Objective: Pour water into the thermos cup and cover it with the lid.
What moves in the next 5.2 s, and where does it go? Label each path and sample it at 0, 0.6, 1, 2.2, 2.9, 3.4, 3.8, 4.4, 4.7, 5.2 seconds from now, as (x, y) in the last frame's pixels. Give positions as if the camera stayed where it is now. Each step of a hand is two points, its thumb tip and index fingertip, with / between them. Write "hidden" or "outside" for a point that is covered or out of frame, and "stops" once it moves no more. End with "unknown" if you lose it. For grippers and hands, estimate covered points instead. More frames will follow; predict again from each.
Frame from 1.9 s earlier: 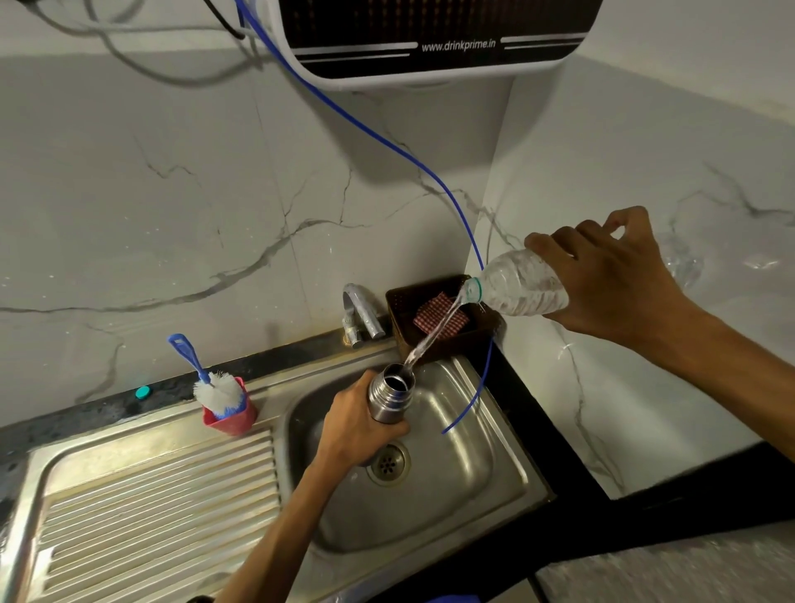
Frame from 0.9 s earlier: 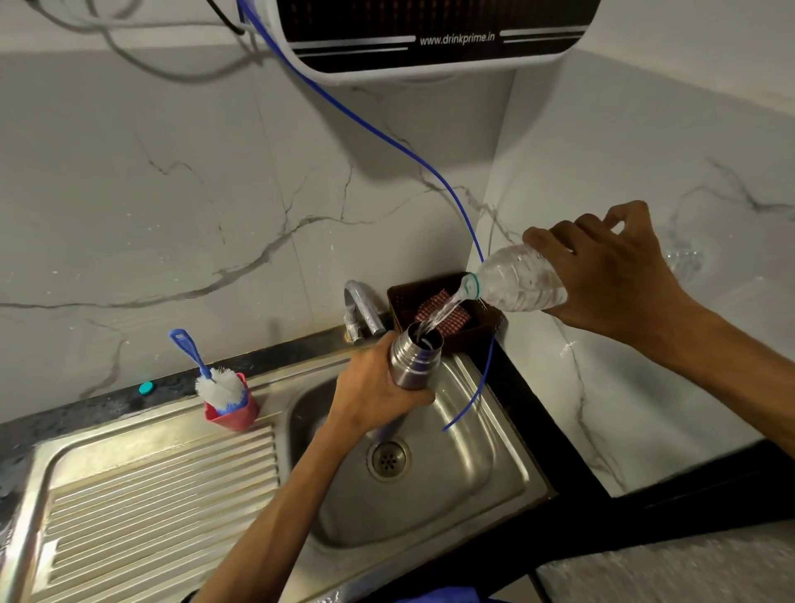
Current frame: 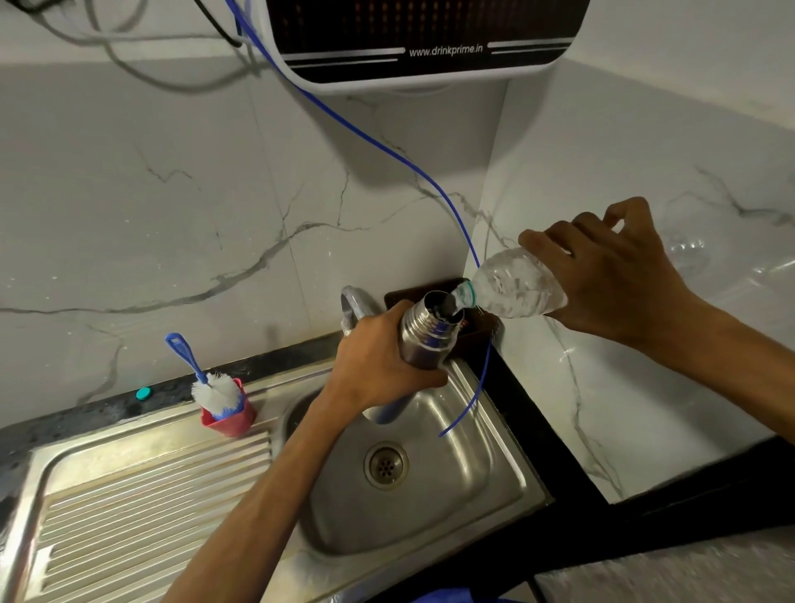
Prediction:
stainless steel thermos: (412, 358) (406, 368) (394, 389) (413, 361) (405, 368) (386, 376) (309, 409) (37, 530) outside outside
clear plastic water bottle: (574, 274) (573, 266) (584, 257) (581, 265) (567, 276) (532, 293) (434, 359) (210, 471) (86, 472) (54, 431)
left hand: (447, 371)/(423, 320) (441, 381)/(416, 332) (428, 402)/(406, 354) (447, 378)/(422, 329) (442, 385)/(418, 330) (424, 397)/(398, 340) (345, 425)/(323, 370) (86, 540)/(52, 478) outside outside
right hand: (538, 278)/(544, 222) (536, 269)/(540, 214) (543, 260)/(549, 202) (544, 266)/(543, 209) (542, 277)/(528, 227) (501, 301)/(503, 243) (396, 393)/(414, 328) (166, 512)/(193, 438) (28, 501)/(85, 430) (17, 450)/(55, 409)

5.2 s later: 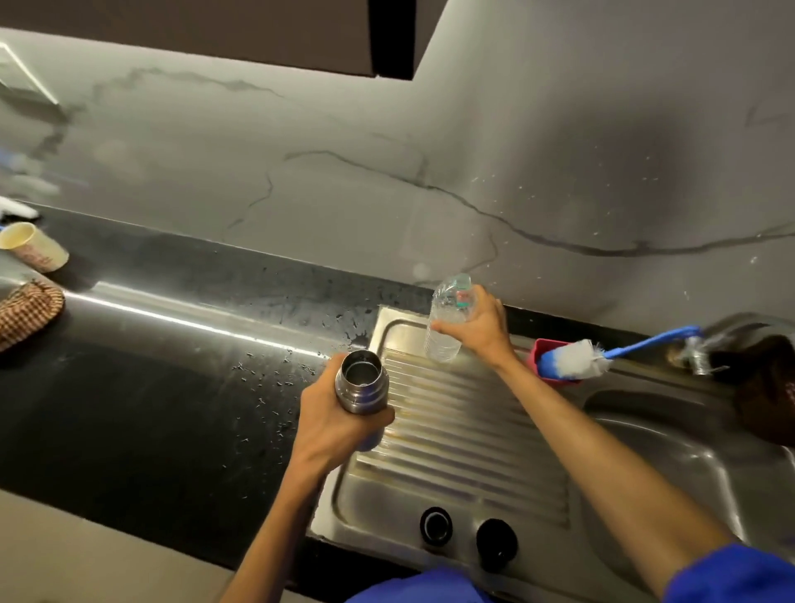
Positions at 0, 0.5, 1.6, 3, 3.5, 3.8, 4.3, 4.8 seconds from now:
stainless steel thermos: (364, 398) (377, 372) (362, 376) (369, 386) (365, 392) (368, 388) (368, 391) (363, 419)
teal bottle cap: (461, 297) (461, 297) (485, 309) (458, 288) stops
left hand: (391, 420)/(369, 376) (402, 394)/(384, 352) (389, 395)/(372, 356) (395, 405)/(377, 366) (391, 410)/(371, 372) (393, 408)/(374, 370) (393, 410)/(374, 370) (392, 440)/(369, 395)
right hand: (432, 326)/(458, 303) (494, 319)/(473, 291) (480, 313)/(486, 305) (448, 292)/(461, 299) (451, 288)/(463, 267) (441, 292)/(452, 282) (439, 295)/(459, 285) (448, 553)/(432, 505)

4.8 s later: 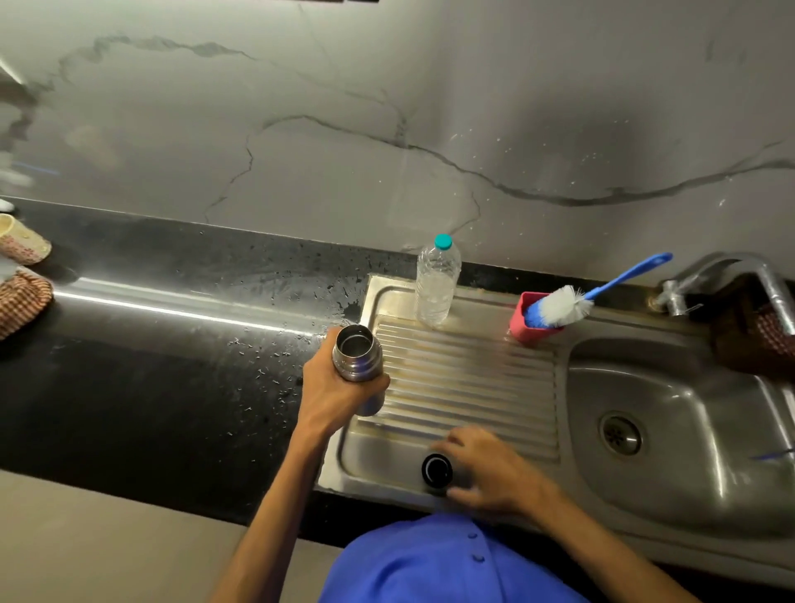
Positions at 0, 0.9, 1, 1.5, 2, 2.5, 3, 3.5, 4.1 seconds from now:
stainless steel thermos: (360, 368) (379, 420) (384, 430) (450, 422) (658, 408) outside outside (759, 457) (727, 425)
black thermos stopper: (436, 471) (402, 399) (400, 411) (475, 415) (619, 428) (772, 441) outside hidden hidden
left hand: (389, 386)/(364, 345) (414, 433)/(395, 394) (419, 431)/(404, 389) (478, 441)/(478, 393) (721, 439)/(696, 382) outside outside outside outside/(779, 386)
right hand: (448, 488)/(431, 449) (393, 423)/(402, 374) (391, 433)/(397, 386) (452, 426)/(463, 385) (675, 376)/(685, 340) outside outside outside outside

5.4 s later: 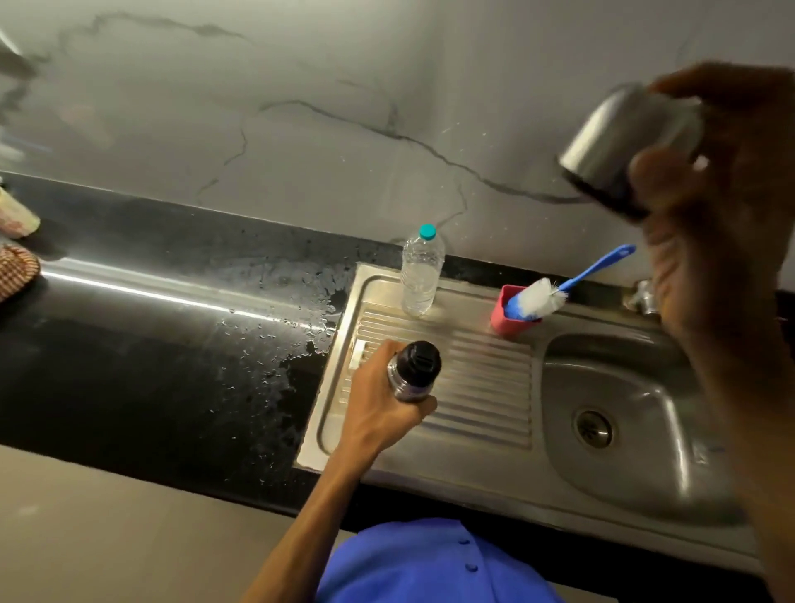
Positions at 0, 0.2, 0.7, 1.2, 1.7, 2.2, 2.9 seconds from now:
stainless steel thermos: (407, 385) (446, 376) (501, 385) (633, 420) (692, 438) (743, 488) (486, 471)
black thermos stopper: (419, 362) (456, 367) hidden hidden hidden hidden hidden
steel thermos cup lid with black interior: (627, 149) (485, 337) (568, 393) (731, 423) (736, 410) (757, 429) (467, 443)
left hand: (432, 406)/(412, 368) (476, 394)/(461, 355) (574, 415)/(567, 375) (706, 455)/(688, 405) (765, 444)/(725, 392) outside/(766, 439) (504, 495)/(475, 451)
right hand: (623, 152)/(660, 101) (477, 360)/(509, 321) (572, 368)/(607, 358) (757, 427)/(766, 401) (759, 375)/(763, 403) (762, 416)/(777, 414) (653, 498)/(637, 477)

